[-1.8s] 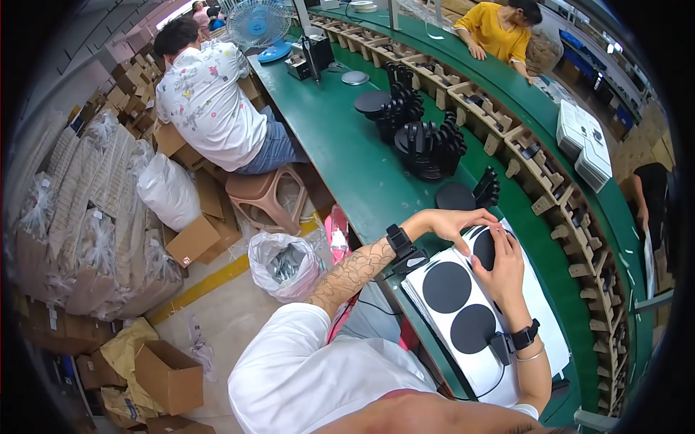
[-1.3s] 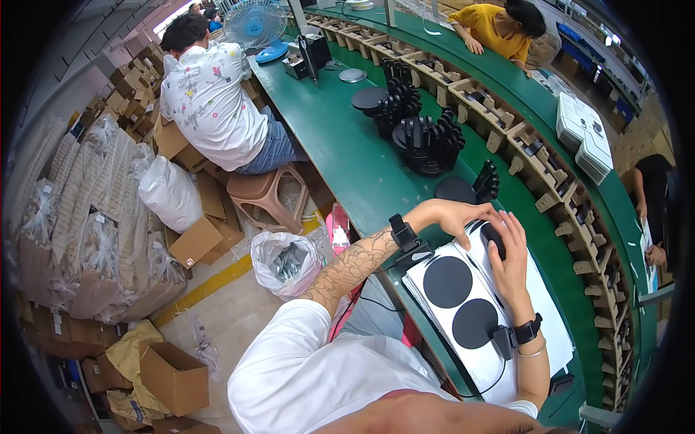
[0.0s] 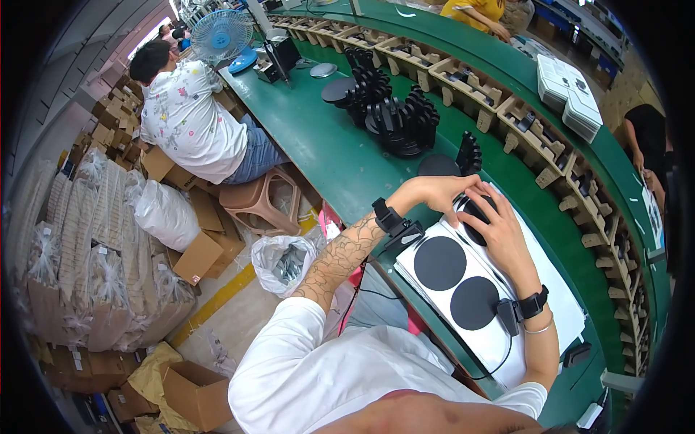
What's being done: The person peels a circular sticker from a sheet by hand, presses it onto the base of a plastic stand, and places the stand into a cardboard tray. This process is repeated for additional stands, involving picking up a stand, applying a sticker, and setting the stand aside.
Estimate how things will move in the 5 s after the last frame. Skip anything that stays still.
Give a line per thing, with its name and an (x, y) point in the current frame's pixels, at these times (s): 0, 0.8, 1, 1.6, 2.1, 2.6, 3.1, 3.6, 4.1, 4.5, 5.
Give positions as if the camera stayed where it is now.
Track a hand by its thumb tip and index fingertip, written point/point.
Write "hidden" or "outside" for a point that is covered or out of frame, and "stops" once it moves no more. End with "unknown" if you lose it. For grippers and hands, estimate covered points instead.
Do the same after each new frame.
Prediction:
black circular sticker: (479, 218) (531, 199) (508, 187) (489, 243) (492, 245) (496, 247) (501, 258) (492, 218) (511, 242) (515, 233) hidden
black plastic stand with round base: (439, 169) (444, 169) (450, 168) (468, 223) (487, 241) (497, 242) (494, 255) (489, 218) (508, 241) (512, 232) (547, 109)
left hand: (454, 229)/(481, 192) (447, 192)/(451, 152) (447, 186)/(457, 153) (427, 181)/(483, 198) (446, 204)/(504, 217) (468, 221)/(516, 219) (491, 269)/(510, 229) (480, 212)/(498, 191) (495, 243)/(496, 211) (491, 238)/(486, 205) (488, 258)/(496, 225)
right hand: (482, 228)/(466, 216) (545, 203)/(557, 199) (531, 201)/(543, 195) (517, 260)/(524, 260) (515, 263)/(522, 262) (516, 266)/(522, 267) (510, 254)/(517, 261) (503, 245)/(522, 229) (528, 253)/(532, 238) (514, 252)/(543, 220) (555, 109)/(561, 98)

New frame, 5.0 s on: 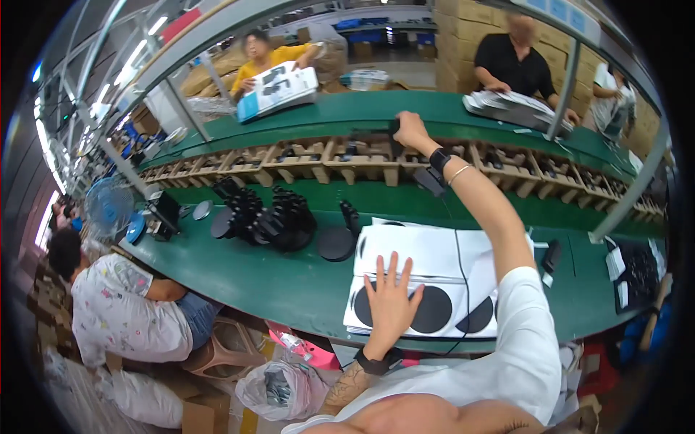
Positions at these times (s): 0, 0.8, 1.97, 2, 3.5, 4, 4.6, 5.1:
white sticker backing sheet: (445, 252) (445, 252) (555, 405) (556, 405) hidden hidden hidden hidden
left hand: (423, 288)/(411, 262) (425, 291)/(416, 265) (420, 305)/(405, 281) (422, 309)/(408, 284) (388, 294)/(384, 271) (383, 300)/(374, 287) (399, 298)/(390, 290) (399, 295)/(392, 285)
right hand: (401, 133)/(401, 119) (441, 243)/(438, 210) (549, 332)/(556, 327) (548, 333)/(555, 328) (429, 321)/(433, 296) (415, 332)/(412, 309) (425, 331)/(419, 313) (421, 326)/(423, 305)

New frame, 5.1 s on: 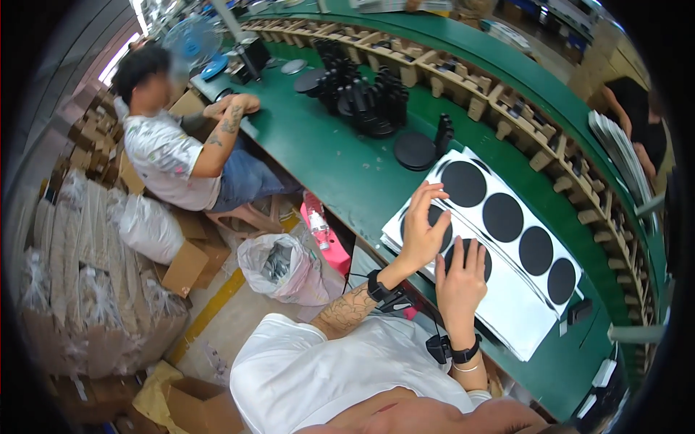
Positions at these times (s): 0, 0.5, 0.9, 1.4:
black circular sticker: (468, 263) (468, 263) (467, 255) (514, 265)
right hand: (448, 260)/(462, 240) (444, 260)/(448, 235) (454, 254)/(451, 230) (528, 275)/(523, 267)

